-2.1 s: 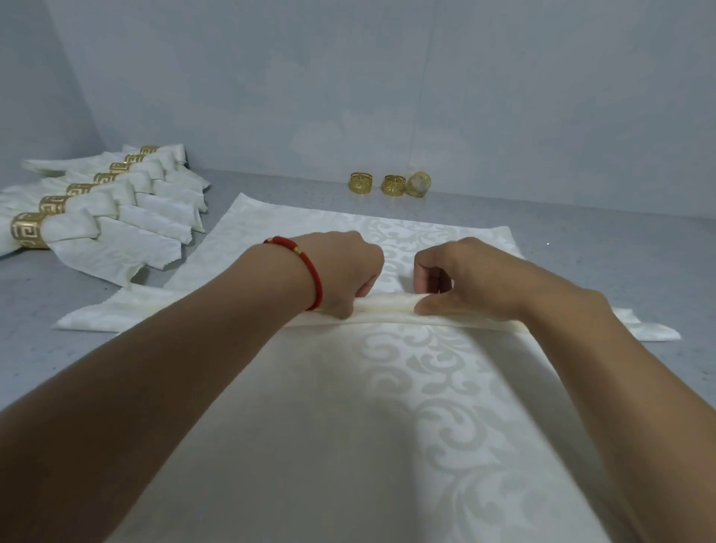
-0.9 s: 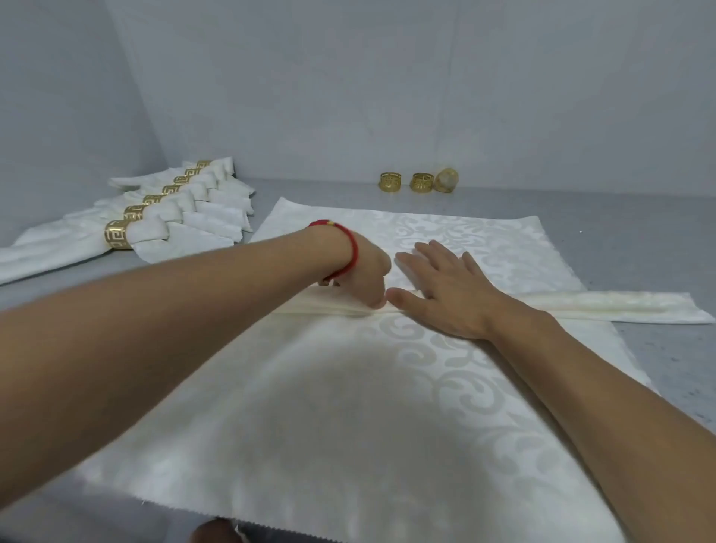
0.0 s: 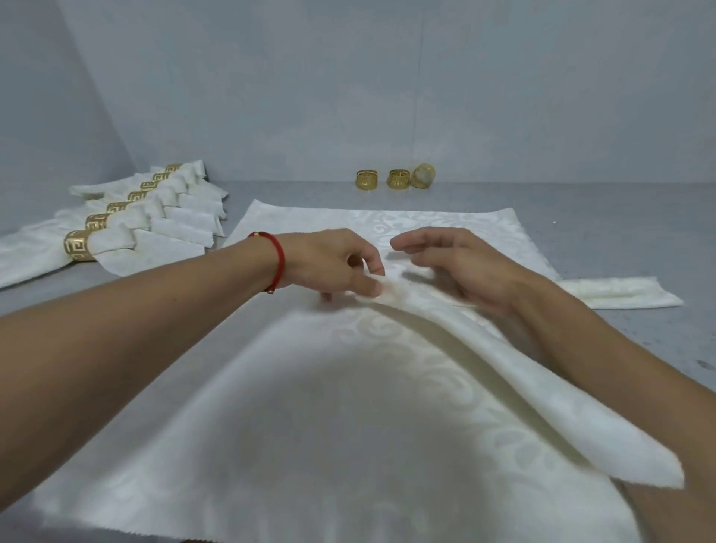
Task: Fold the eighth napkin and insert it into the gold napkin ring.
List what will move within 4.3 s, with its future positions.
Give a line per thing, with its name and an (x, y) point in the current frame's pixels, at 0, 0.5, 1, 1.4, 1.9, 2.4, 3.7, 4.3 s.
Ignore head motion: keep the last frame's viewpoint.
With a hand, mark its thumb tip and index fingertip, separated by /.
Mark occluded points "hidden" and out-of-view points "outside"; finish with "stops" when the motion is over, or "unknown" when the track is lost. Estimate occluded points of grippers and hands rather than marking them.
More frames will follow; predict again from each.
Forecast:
white damask napkin: (403, 294) (380, 294) (368, 293) (367, 294) (357, 294) (359, 290) (365, 281) (371, 280)
left hand: (386, 290)/(382, 287) (337, 288)/(327, 287) (334, 293)/(326, 290) (336, 294)/(323, 289) (332, 296)/(330, 292) (350, 287)/(333, 278) (358, 282)/(351, 273) (362, 276)/(358, 264)
right hand: (412, 265)/(393, 253) (416, 286)/(437, 285) (391, 274)/(399, 278) (389, 281)/(401, 282) (366, 288)/(384, 284) (356, 285)/(364, 269) (377, 273)/(371, 276) (377, 263)/(370, 270)

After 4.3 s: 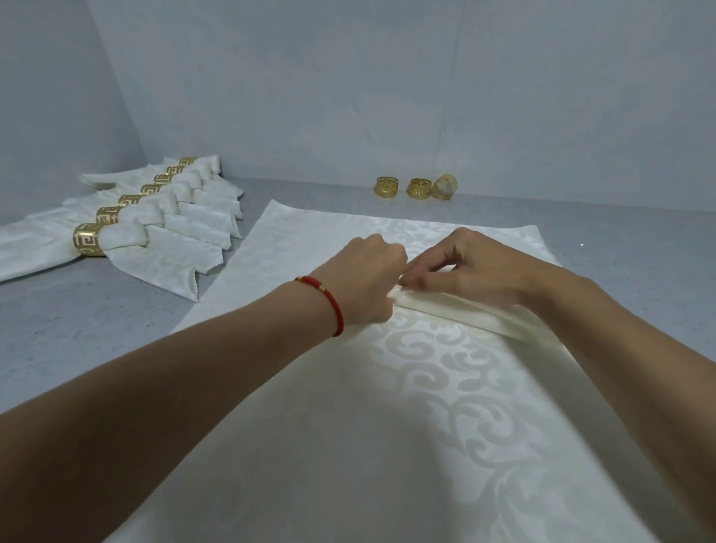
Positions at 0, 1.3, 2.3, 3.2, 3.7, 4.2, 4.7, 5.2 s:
white damask napkin: (401, 298) (338, 222) (347, 217) (342, 213) (344, 219) (351, 226) (345, 210) (356, 216)
gold Greek-key napkin ring: (386, 187) (434, 191) (408, 220) (411, 217) (395, 222) (370, 223) (363, 208) (374, 219)
left hand: (389, 292)/(389, 280) (292, 237)/(286, 234) (295, 235)/(286, 231) (292, 230)/(280, 226) (299, 235)/(291, 229) (320, 254)/(319, 244) (316, 236)/(312, 231) (315, 226)/(318, 229)
right hand: (409, 280)/(400, 288) (436, 187)/(441, 186) (411, 231)/(413, 204) (418, 238)/(413, 209) (400, 240)/(403, 211) (372, 233)/(379, 213) (370, 211)/(374, 205) (377, 222)/(374, 228)

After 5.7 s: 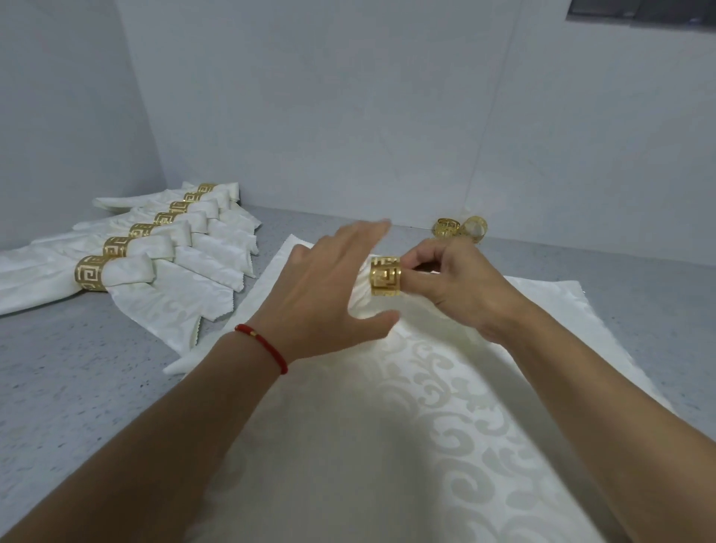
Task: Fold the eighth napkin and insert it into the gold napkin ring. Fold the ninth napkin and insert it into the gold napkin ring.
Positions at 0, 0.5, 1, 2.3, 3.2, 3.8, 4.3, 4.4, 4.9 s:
white damask napkin: (375, 280) (383, 285) (382, 282) (155, 333) (63, 303) (68, 300) stops
gold Greek-key napkin ring: (385, 275) (359, 286) (386, 279) (156, 331) (54, 300) stops
white damask napkin: (405, 369) (405, 369) (405, 369) (405, 369) (405, 369) (414, 389) (438, 398) (445, 399) (445, 416)
left hand: (392, 308)/(388, 239) (379, 308)/(373, 268) (363, 288)/(364, 270) (82, 350)/(109, 343) outside/(5, 254) (336, 368)/(319, 361) (336, 312)/(353, 308) (329, 328)/(356, 304) outside
right hand: (391, 275)/(396, 282) (403, 273)/(405, 288) (402, 257)/(414, 278) (159, 298)/(229, 322) (144, 271)/(164, 295) (543, 336)/(535, 340) (580, 356)/(575, 347) (573, 351)/(585, 350) (671, 389)/(702, 395)

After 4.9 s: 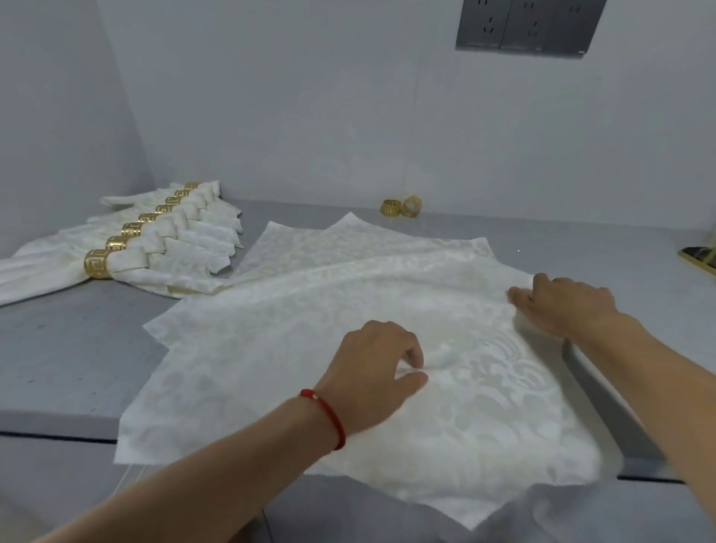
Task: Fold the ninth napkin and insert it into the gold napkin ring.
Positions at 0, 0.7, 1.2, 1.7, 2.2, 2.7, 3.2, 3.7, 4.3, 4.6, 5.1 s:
white damask napkin: (386, 325) (379, 342) (364, 336) (372, 339) (367, 316) (362, 309) (361, 309) (364, 320) (361, 323) (362, 327) (364, 328)
left hand: (428, 368)/(420, 362) (384, 373)/(383, 386) (302, 323)/(293, 325) (319, 281)/(297, 302) (309, 267)/(296, 269) (314, 256)/(318, 241) (354, 254)/(362, 255) (358, 248)/(359, 246) (347, 221)/(351, 221) (346, 232)/(351, 244) (352, 228)/(355, 237)
right hand: (518, 285)/(542, 291) (402, 405)/(417, 423) (394, 304)/(414, 318) (422, 306)/(457, 320) (413, 264)/(428, 273) (371, 249)/(375, 245) (365, 250)/(373, 253) (372, 228)/(377, 231) (377, 236)/(366, 235) (378, 234)/(366, 232) (375, 237)/(373, 236)

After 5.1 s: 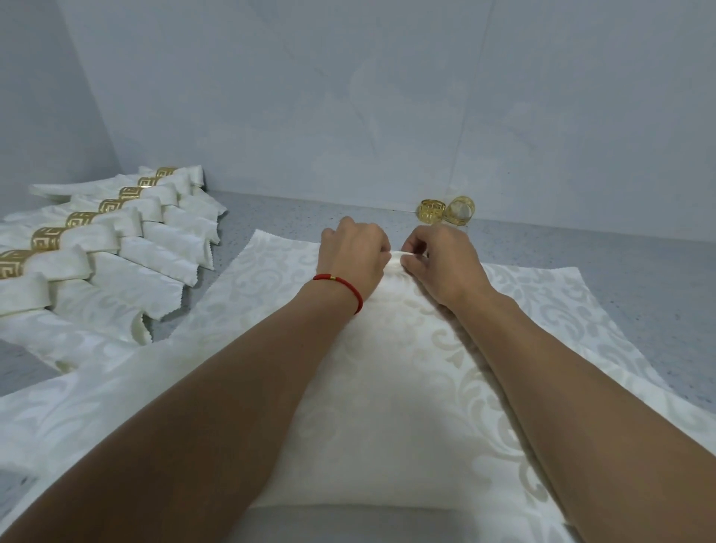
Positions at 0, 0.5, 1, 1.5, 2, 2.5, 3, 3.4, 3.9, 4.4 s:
white damask napkin: (386, 383) (387, 383) (385, 381) (385, 380) (385, 380) (383, 386) (384, 388) (389, 389) (394, 395) (398, 393)
left hand: (378, 245)/(381, 258) (363, 253)/(384, 265) (373, 256)/(379, 267) (372, 252)/(387, 249) (371, 264)/(381, 264) (368, 267)/(377, 282) (362, 272)/(382, 282) (350, 286)/(360, 287) (339, 293)/(367, 300) (351, 304)/(362, 302)
right hand: (410, 258)/(407, 256) (419, 265)/(406, 265) (413, 263)/(407, 260) (420, 269)/(411, 278) (419, 273)/(414, 270) (425, 273)/(418, 274) (435, 291)/(425, 288) (436, 292)/(424, 287) (466, 320)/(440, 314) (451, 310)/(442, 312)

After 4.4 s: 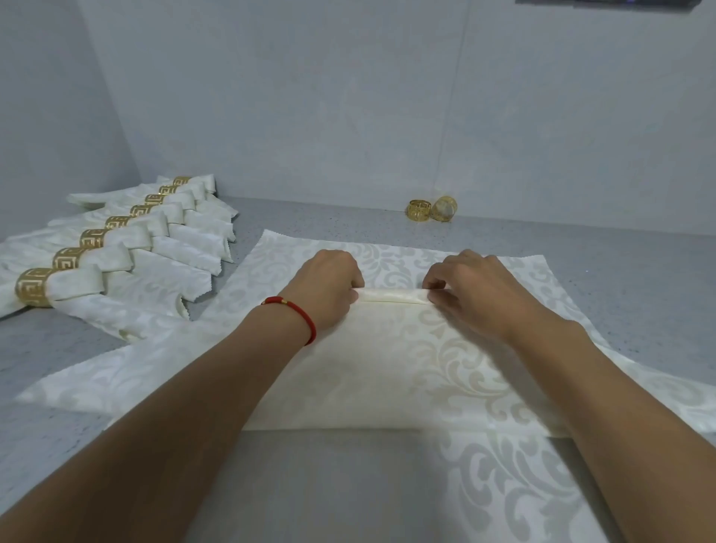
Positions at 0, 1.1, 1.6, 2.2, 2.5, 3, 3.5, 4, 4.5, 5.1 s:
white damask napkin: (392, 358) (392, 350) (395, 343) (396, 344) (395, 338) (396, 346) (409, 361) (409, 370) (412, 393) (409, 381)
left hand: (351, 286)/(360, 285) (338, 293)/(359, 304) (354, 294)/(355, 297) (353, 308)/(357, 305) (351, 307)/(359, 307) (354, 325)/(361, 321) (331, 341)/(355, 342) (351, 373)/(355, 377) (339, 422)/(371, 377) (319, 418)/(341, 376)
right hand: (433, 288)/(426, 291) (442, 312)/(433, 307) (435, 308)/(439, 304) (432, 324)/(444, 320) (434, 313)/(443, 311) (441, 322)/(439, 322) (456, 339)/(459, 339) (459, 351)/(455, 346) (471, 398)/(462, 379) (463, 371)/(473, 375)

